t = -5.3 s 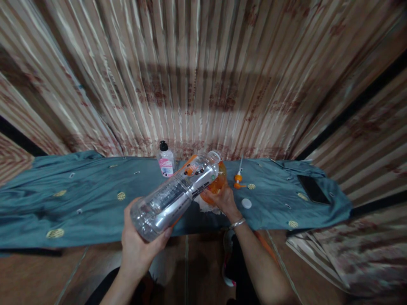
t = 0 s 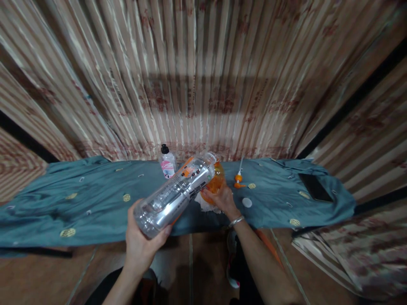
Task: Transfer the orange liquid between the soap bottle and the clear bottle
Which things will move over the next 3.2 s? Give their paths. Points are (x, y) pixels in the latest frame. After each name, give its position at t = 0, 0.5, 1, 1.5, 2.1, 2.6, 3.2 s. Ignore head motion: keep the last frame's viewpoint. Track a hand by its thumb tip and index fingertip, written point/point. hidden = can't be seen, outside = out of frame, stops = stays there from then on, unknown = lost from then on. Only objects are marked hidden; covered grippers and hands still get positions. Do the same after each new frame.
left hand: (168, 222)/(144, 202) (165, 218)/(142, 201) (164, 210)/(146, 195) (166, 210)/(146, 194) (167, 213)/(145, 197) stops

